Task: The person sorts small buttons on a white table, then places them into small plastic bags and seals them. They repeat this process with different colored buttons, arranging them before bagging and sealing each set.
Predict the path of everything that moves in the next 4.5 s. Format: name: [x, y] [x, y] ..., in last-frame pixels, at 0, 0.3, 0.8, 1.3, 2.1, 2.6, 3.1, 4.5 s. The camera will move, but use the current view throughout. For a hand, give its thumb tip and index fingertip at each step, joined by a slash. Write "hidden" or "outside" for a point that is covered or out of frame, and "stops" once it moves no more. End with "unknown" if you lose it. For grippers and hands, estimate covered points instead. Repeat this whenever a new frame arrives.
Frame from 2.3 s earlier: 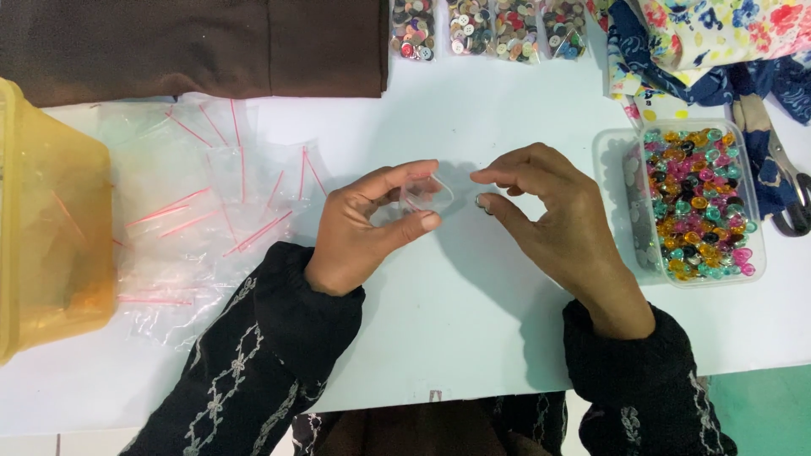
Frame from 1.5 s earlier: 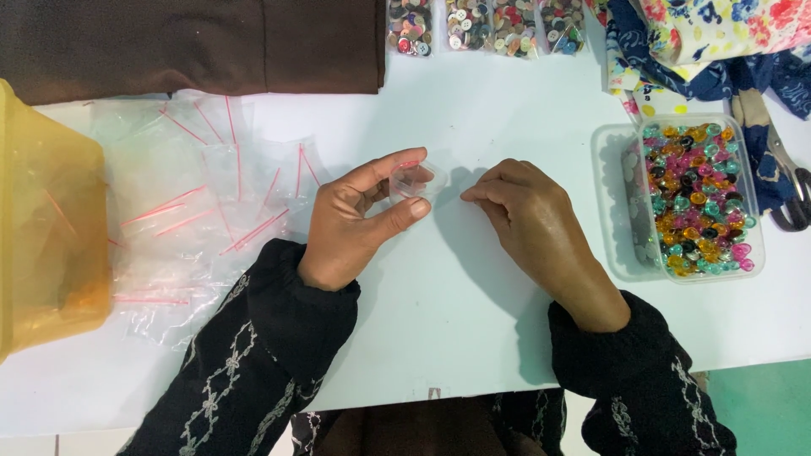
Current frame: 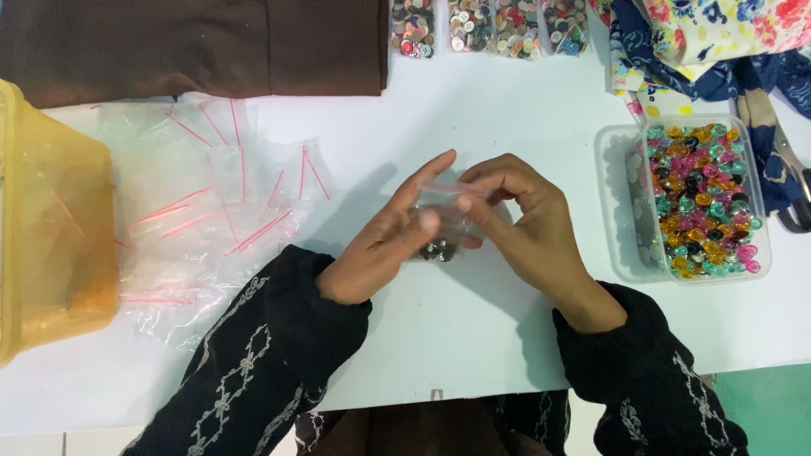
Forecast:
small zip bag with silver buttons: [442, 224] [449, 211] [444, 212] [447, 216] [434, 191] [451, 206] [414, 210] outside
left hand: [433, 218]/[452, 154] [457, 249]/[464, 179] [443, 211]/[444, 200] [441, 215]/[445, 206] [435, 206]/[441, 177] [458, 239]/[459, 207] [403, 181]/[408, 185] outside
right hand: [460, 199]/[464, 199] [478, 179]/[475, 182] [451, 212]/[451, 211] [448, 217]/[451, 216] [476, 202]/[452, 188] [485, 183]/[483, 178] [444, 239]/[434, 249] outside

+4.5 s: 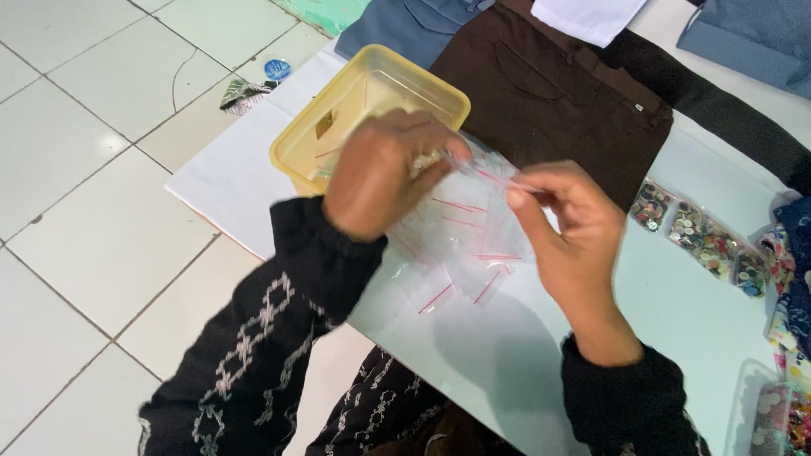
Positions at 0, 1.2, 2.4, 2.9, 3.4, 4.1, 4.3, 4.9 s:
bunch of orange buttons: hidden hidden hidden outside outside outside [810, 420] [707, 386]
pink button: hidden hidden hidden [696, 355] [674, 346] [646, 335] stops
left hand: [459, 159]/[462, 161] [560, 205]/[561, 172] outside [736, 384]/[757, 385] [740, 385]/[767, 390] [808, 440]/outside outside outside
right hand: [511, 191]/[515, 185] [594, 375]/[609, 333] outside [723, 419]/[723, 407] [753, 421]/[750, 405] outside outside outside

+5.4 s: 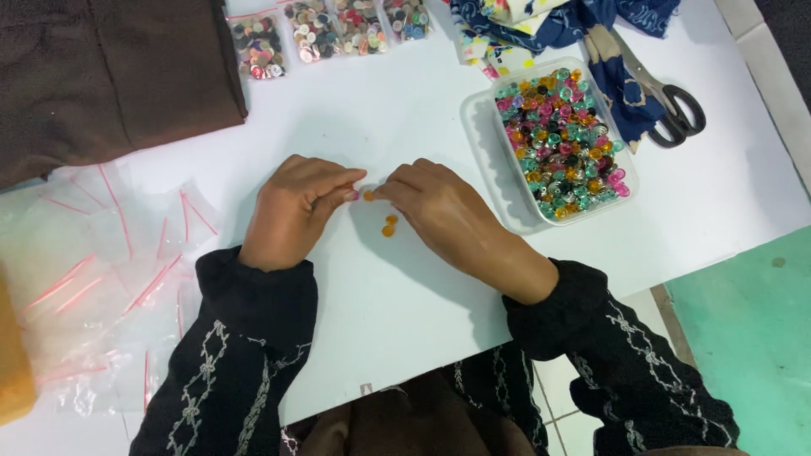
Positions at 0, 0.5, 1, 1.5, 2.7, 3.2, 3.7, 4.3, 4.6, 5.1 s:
bunch of orange buttons: [384, 218] [367, 205] [343, 187] [343, 187] hidden [378, 200] [380, 191] [361, 184] [362, 188] [362, 192]
left hand: [351, 185]/[364, 170] [338, 198]/[344, 170] [340, 211]/[352, 172] [515, 162]/[526, 144] [508, 148]/[521, 132] [341, 205]/[348, 190] [372, 218]/[354, 139] [341, 201]/[330, 153] [337, 205]/[334, 169] [338, 207]/[334, 170]
right hand: [398, 201]/[380, 194] [378, 198]/[365, 192] [370, 209]/[363, 204] [564, 156]/[567, 134] [560, 169]/[548, 157] [393, 197]/[370, 184] [387, 208]/[369, 175] [355, 207]/[338, 169] [359, 201]/[342, 174] [368, 187]/[360, 177]

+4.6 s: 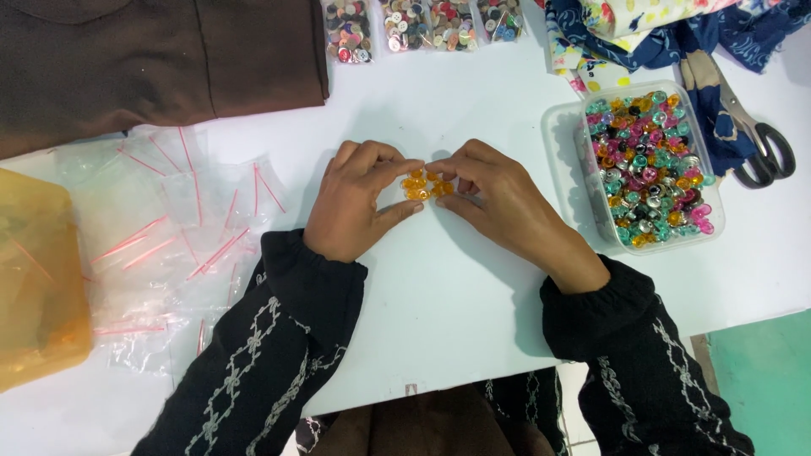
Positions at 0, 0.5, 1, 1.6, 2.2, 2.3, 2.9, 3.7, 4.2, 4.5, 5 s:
left hand: [416, 201]/[422, 165] [416, 203]/[420, 166] [414, 205]/[421, 165] [414, 206]/[418, 158] [413, 208]/[413, 133] [413, 208]/[411, 134] [413, 221]/[414, 135] [407, 176]/[414, 170] [432, 196]/[431, 151] [429, 197]/[432, 151] [425, 197]/[430, 151]
right hand: [442, 201]/[431, 172] [454, 189]/[447, 177] [459, 171]/[456, 165] [442, 179]/[438, 173] [417, 183]/[413, 179] [422, 180]/[419, 176] [415, 201]/[412, 197] [471, 167]/[459, 149] [468, 179]/[461, 163] [473, 173]/[468, 159] [474, 172]/[464, 155]

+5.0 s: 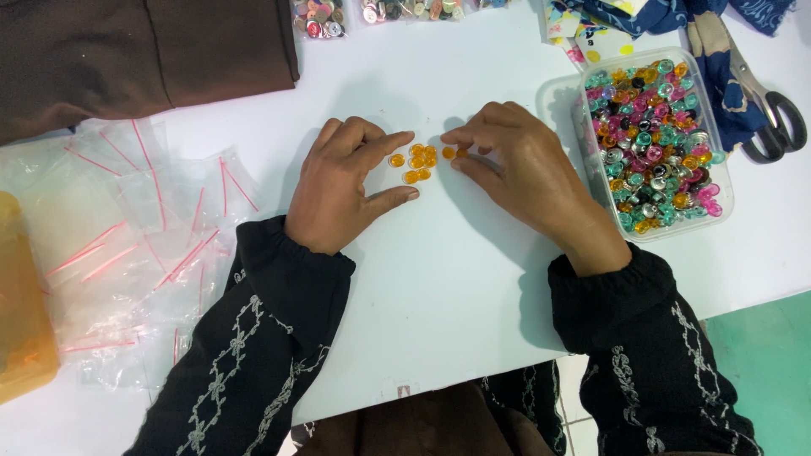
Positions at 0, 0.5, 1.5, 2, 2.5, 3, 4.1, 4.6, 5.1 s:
right hand: [459, 159]/[447, 141] [452, 157]/[446, 143] [444, 156]/[440, 141] [434, 166]/[417, 149] [439, 164]/[429, 145] [430, 163]/[414, 153] [436, 177]/[430, 115] [452, 174]/[430, 132] [447, 178]/[426, 143]

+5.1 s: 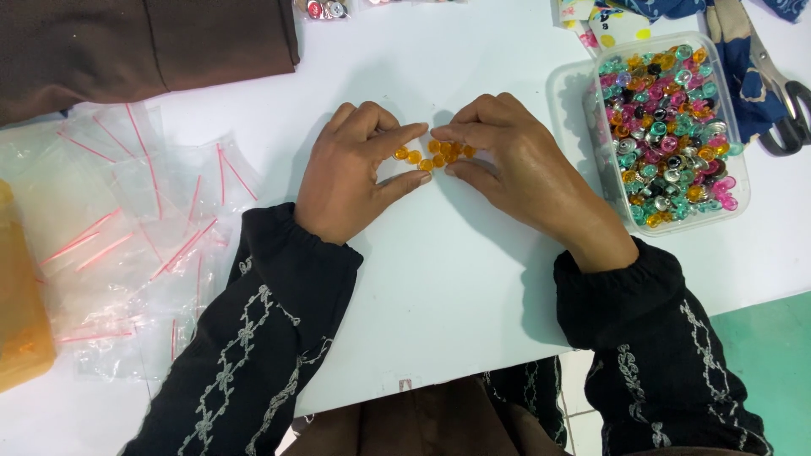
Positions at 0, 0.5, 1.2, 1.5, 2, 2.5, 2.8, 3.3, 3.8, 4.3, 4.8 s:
empty clear zip bag with red strip: hidden hidden hidden hidden hidden hidden hidden hidden [40, 303] [62, 280] [30, 280]
left hand: [427, 174]/[426, 126] [420, 171]/[420, 129] [430, 181]/[427, 135] [436, 174]/[428, 140] [431, 171]/[427, 141] [433, 181]/[425, 131] [418, 185]/[416, 121] [417, 198]/[401, 130] [216, 309]/[141, 277] [175, 304]/[131, 284] [174, 303]/[136, 281]
right hand: [452, 168]/[432, 131] [462, 159]/[445, 127] [453, 163]/[434, 136] [450, 164]/[432, 139] [460, 160]/[444, 138] [474, 139]/[450, 126] [481, 134]/[451, 126] [478, 129]/[450, 124] [293, 236]/[262, 214] [102, 258]/[34, 242] [54, 241]/[47, 238]

